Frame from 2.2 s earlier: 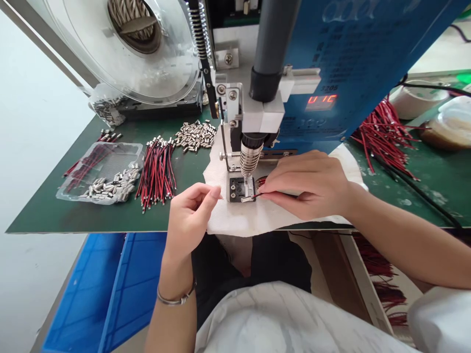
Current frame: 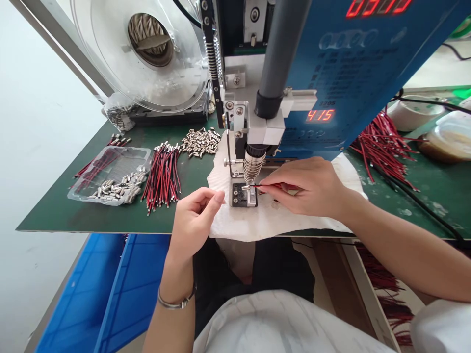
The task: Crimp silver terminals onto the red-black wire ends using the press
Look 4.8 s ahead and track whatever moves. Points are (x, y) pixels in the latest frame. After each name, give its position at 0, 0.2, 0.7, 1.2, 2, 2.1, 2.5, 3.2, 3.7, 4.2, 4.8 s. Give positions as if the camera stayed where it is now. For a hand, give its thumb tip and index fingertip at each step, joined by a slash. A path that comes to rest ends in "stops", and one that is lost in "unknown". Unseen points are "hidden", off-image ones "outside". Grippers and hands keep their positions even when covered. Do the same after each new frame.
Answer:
red-black wire with silver terminal: (258, 186) (257, 185) (258, 184) (258, 185) (258, 184) (258, 183) (258, 185) (258, 196) (256, 198) (178, 210) (149, 166)
left hand: (224, 192)/(223, 207) (224, 192)/(223, 208) (224, 192)/(223, 207) (224, 192)/(224, 207) (223, 193)/(223, 208) (223, 192)/(223, 207) (224, 192)/(224, 207) (223, 192)/(224, 207) (223, 196)/(225, 210) (210, 244)/(211, 270) (148, 168)/(148, 179)
right hand: (261, 186)/(263, 191) (261, 184)/(264, 192) (262, 183)/(264, 189) (262, 184)/(264, 191) (261, 184)/(263, 189) (262, 183)/(264, 189) (262, 184)/(264, 191) (262, 192)/(264, 199) (257, 200)/(259, 204) (170, 222)/(172, 228) (239, 275)/(248, 302)

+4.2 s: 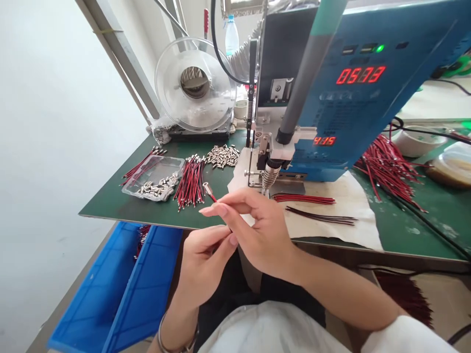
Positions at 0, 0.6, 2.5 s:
red-black wire with silver terminal: (216, 201) (183, 172) hidden
left hand: (235, 231)/(234, 254) (183, 173)/(180, 182) (226, 197)/(218, 209)
right hand: (216, 205)/(216, 210) (256, 262)/(261, 290) unknown

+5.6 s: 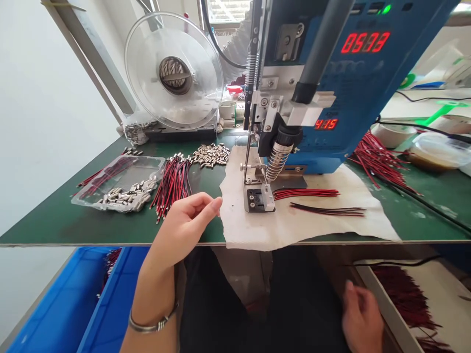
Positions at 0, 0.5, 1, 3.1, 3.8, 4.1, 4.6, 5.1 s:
left hand: (221, 200)/(216, 220) (222, 201)/(213, 222) (222, 203)/(215, 222) (222, 265)/(220, 254) (221, 253)/(216, 245) (205, 246)/(198, 241) (199, 247)/(194, 243) (197, 249)/(193, 245)

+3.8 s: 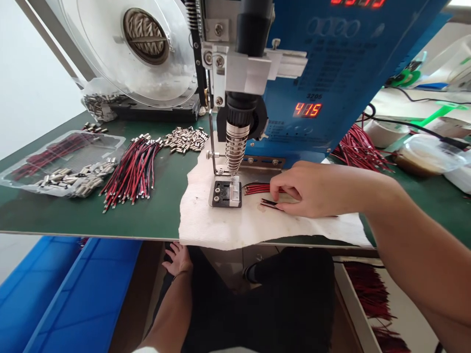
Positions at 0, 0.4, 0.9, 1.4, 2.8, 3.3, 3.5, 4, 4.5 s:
small bunch of red-black wires: (262, 187) (262, 187) (262, 187) (262, 187) (283, 183) stops
left hand: (200, 243)/(196, 235) (182, 236)/(176, 231) (177, 237)/(173, 232) (175, 238)/(171, 234) unknown
right hand: (276, 204)/(281, 204) (274, 208)/(279, 212) (280, 210)/(286, 215) (265, 205)/(272, 206) (254, 184)/(255, 191) stops

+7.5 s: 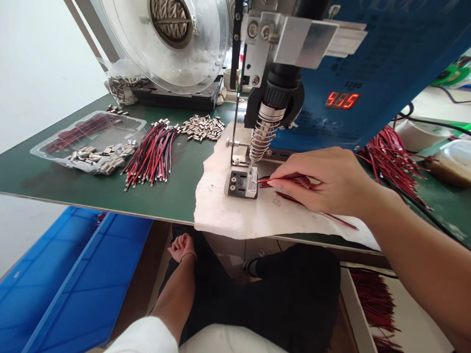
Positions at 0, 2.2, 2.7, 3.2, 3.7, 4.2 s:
thin bunch of dark red-black wires: (316, 209) (296, 199) (299, 199) (294, 187) stops
right hand: (273, 180)/(271, 188) (290, 197)/(294, 201) (283, 183)/(284, 183) (276, 190)/(282, 190) (281, 193)/(290, 192) (284, 191)/(291, 193)

